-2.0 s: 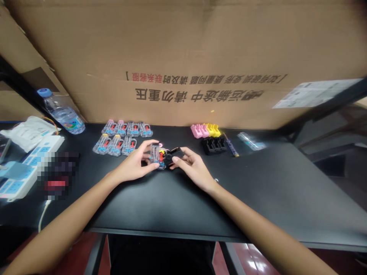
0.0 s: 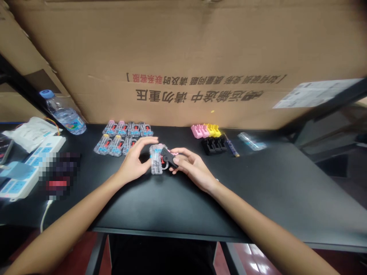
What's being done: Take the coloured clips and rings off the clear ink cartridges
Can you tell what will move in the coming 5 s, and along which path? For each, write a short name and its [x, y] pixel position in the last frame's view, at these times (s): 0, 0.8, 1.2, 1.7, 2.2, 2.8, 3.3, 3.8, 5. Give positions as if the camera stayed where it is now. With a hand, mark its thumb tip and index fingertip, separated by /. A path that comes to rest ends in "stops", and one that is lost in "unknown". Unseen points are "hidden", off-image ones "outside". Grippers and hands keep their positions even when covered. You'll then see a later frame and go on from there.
clear cartridge with red and blue parts: [157, 158] [166, 145] [165, 147] [167, 151] [164, 154] [166, 153] [163, 153] [162, 152] [171, 144]
black plastic clip: [169, 158] [171, 152] [170, 153] [171, 159] [171, 156] [178, 154] [168, 159] [168, 159] [179, 155]
left hand: [155, 155]/[158, 145] [162, 158]/[153, 159] [163, 162]/[155, 163] [163, 165]/[153, 168] [163, 166]/[150, 169] [159, 160]/[148, 167] [164, 166]/[148, 173] [163, 165]/[147, 171] [162, 159]/[160, 165]
right hand: [173, 157]/[170, 152] [172, 157]/[180, 157] [171, 159]/[180, 160] [169, 162]/[181, 163] [174, 157]/[183, 162] [183, 152]/[189, 152] [166, 167]/[176, 168] [171, 164]/[179, 162] [179, 151]/[186, 150]

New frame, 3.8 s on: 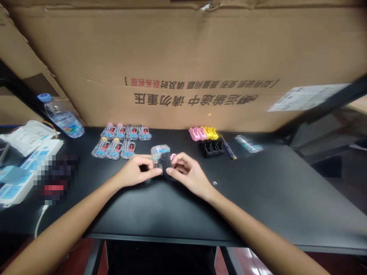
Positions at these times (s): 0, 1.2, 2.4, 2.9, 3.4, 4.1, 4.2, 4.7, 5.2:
clear cartridge with red and blue parts: [159, 155] [169, 147] [180, 134] stops
black plastic clip: [165, 162] [177, 158] [187, 136] stops
black plastic clip: [205, 149] [205, 149] [205, 150] [204, 149] [187, 151] [161, 164] [160, 164] [158, 163] [157, 166]
clear cartridge with red and blue parts: [128, 149] [128, 149] [129, 146] [139, 150] stops
left hand: [160, 168]/[145, 175] [159, 163]/[158, 168] [141, 155]/[143, 157] [152, 164]/[151, 166] [154, 164]/[156, 158] [157, 175]/[162, 157] [157, 175]/[160, 157] [157, 173]/[164, 154] [157, 175]/[166, 154]
right hand: [168, 167]/[176, 165] [177, 154]/[184, 153] [212, 144]/[206, 139] [200, 147]/[198, 145] [189, 148]/[190, 147] [174, 159]/[171, 159] [172, 164]/[167, 161] [169, 170]/[165, 167] [172, 163]/[166, 162]

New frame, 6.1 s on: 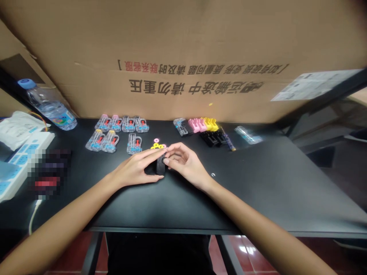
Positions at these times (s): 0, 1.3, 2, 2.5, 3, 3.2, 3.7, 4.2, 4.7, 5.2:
black plastic clip: [160, 166] [158, 160] [145, 146] [146, 147] [155, 157] [156, 159] [156, 160] [158, 158] [161, 158] [167, 155]
small black ring: hidden hidden [156, 153] [154, 165] [158, 159] [158, 161] hidden hidden hidden hidden
left hand: [160, 175]/[169, 149] [158, 169]/[166, 146] [149, 154]/[148, 135] [149, 154]/[150, 136] [155, 164]/[159, 146] [156, 166]/[162, 148] [157, 171]/[160, 149] [160, 171]/[162, 144] [159, 169]/[159, 146] [141, 153]/[139, 132]
right hand: [163, 161]/[168, 152] [160, 164]/[162, 164] [163, 163]/[154, 156] [159, 173]/[151, 172] [160, 161]/[159, 159] [159, 162]/[159, 159] [157, 164]/[161, 158] [161, 163]/[152, 159] [161, 161]/[161, 152] [164, 161]/[160, 149]

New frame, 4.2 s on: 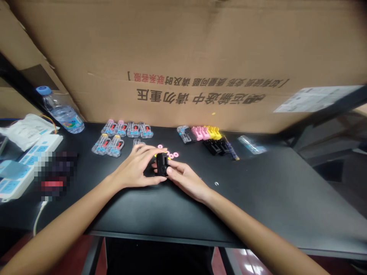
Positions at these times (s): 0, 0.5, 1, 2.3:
black plastic clip: [162, 164] [165, 165] [171, 161] [173, 161]
clear cartridge with red and blue parts: [137, 143] [137, 143] [138, 150] [153, 158]
left hand: [164, 178]/[167, 151] [162, 175]/[163, 152] [145, 158]/[143, 137] [153, 165]/[155, 142]
right hand: [166, 169]/[156, 164] [165, 167]/[165, 158] [168, 167]/[164, 155] [170, 166]/[174, 159]

